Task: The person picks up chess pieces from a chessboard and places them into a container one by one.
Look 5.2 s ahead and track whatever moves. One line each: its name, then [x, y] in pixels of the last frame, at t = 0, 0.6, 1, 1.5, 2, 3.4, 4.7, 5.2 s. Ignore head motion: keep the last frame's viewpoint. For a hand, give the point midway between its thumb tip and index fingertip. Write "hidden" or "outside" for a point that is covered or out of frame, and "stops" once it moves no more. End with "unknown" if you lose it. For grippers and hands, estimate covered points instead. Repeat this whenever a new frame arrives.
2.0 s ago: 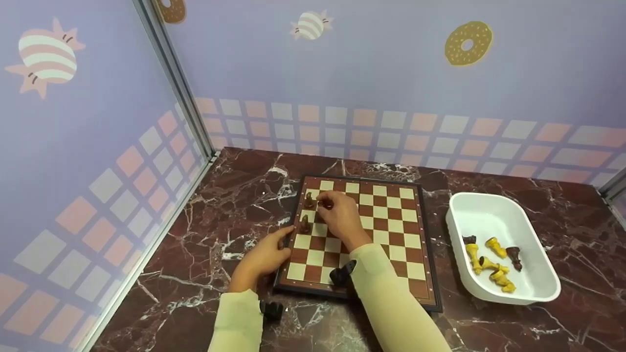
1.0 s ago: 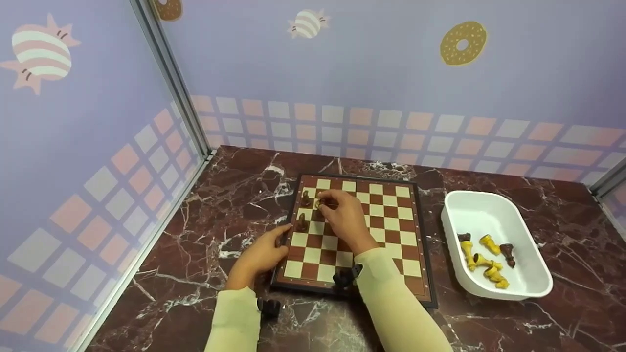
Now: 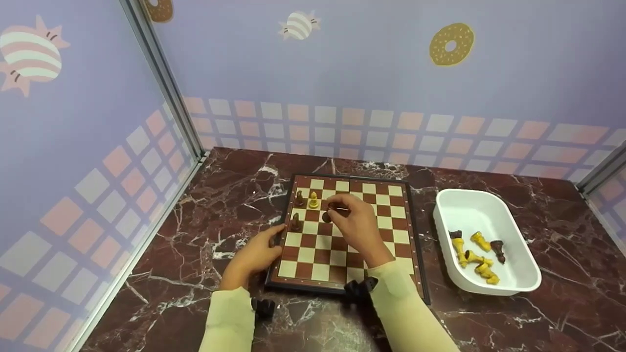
dark brown chess piece: [328, 215] [339, 215] [349, 213] [364, 209] [371, 207] [410, 197] [451, 203] [459, 208]
right hand: [323, 203] [336, 203] [348, 199] [364, 194] [373, 192] [417, 182] [455, 182] [461, 188]

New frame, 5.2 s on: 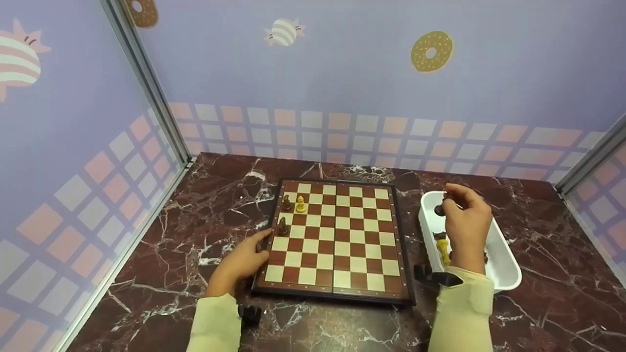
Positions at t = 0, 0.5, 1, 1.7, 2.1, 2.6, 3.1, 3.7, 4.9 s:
dark brown chess piece: [441, 209] [441, 214] [442, 218] [437, 226] hidden hidden hidden hidden hidden
right hand: [443, 189] [441, 194] [442, 198] [437, 207] [436, 205] [424, 200] [407, 196] [377, 192] [311, 187]

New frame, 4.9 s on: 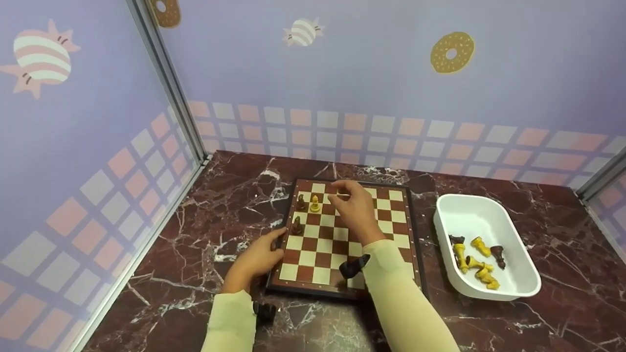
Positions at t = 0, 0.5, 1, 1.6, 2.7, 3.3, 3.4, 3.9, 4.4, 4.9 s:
yellow chess piece: [315, 205] [315, 205] [315, 205] [314, 204] [318, 201] [326, 202] [328, 202] [342, 205] [362, 206] [385, 207]
right hand: [327, 187] [317, 187] [312, 193] [309, 196] [313, 193] [320, 193] [323, 194] [337, 197] [359, 199] [383, 199]

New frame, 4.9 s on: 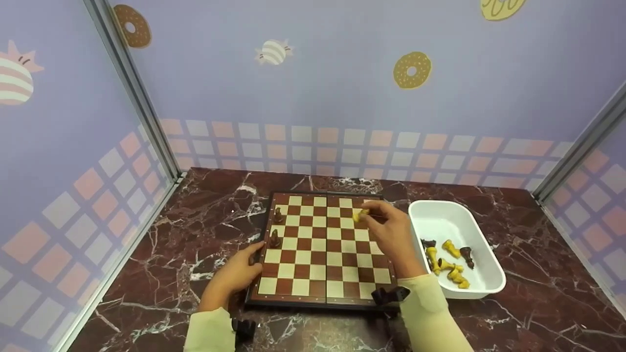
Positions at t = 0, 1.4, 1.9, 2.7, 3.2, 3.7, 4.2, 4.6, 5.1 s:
yellow chess piece: [359, 215] [414, 213] [428, 220] [428, 232] [422, 227] stops
right hand: [356, 207] [413, 203] [427, 211] [426, 220] [427, 218] [418, 215] [407, 213] [394, 211] [373, 207]

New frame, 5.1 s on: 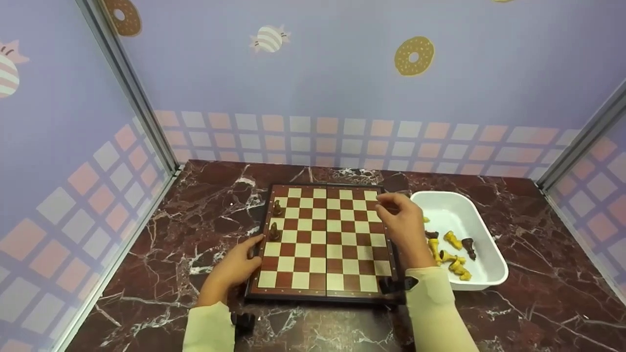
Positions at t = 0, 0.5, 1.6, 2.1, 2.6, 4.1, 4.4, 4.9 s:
right hand: [374, 199] [353, 201] [305, 212] [293, 214] [279, 220] [266, 228] [265, 223] [272, 220]

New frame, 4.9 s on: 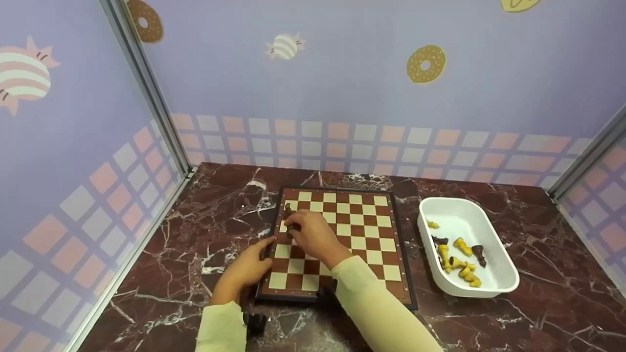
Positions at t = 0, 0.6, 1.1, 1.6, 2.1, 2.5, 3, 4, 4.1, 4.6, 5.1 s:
dark brown chess piece: [291, 234] [301, 232] [316, 230] [330, 229] [354, 220] [370, 214] [393, 211] [431, 216] [433, 217] [439, 228] [438, 238]
right hand: [284, 223] [293, 225] [310, 221] [326, 221] [351, 212] [369, 206] [393, 201] [432, 205] [434, 206] [439, 215] [437, 221]

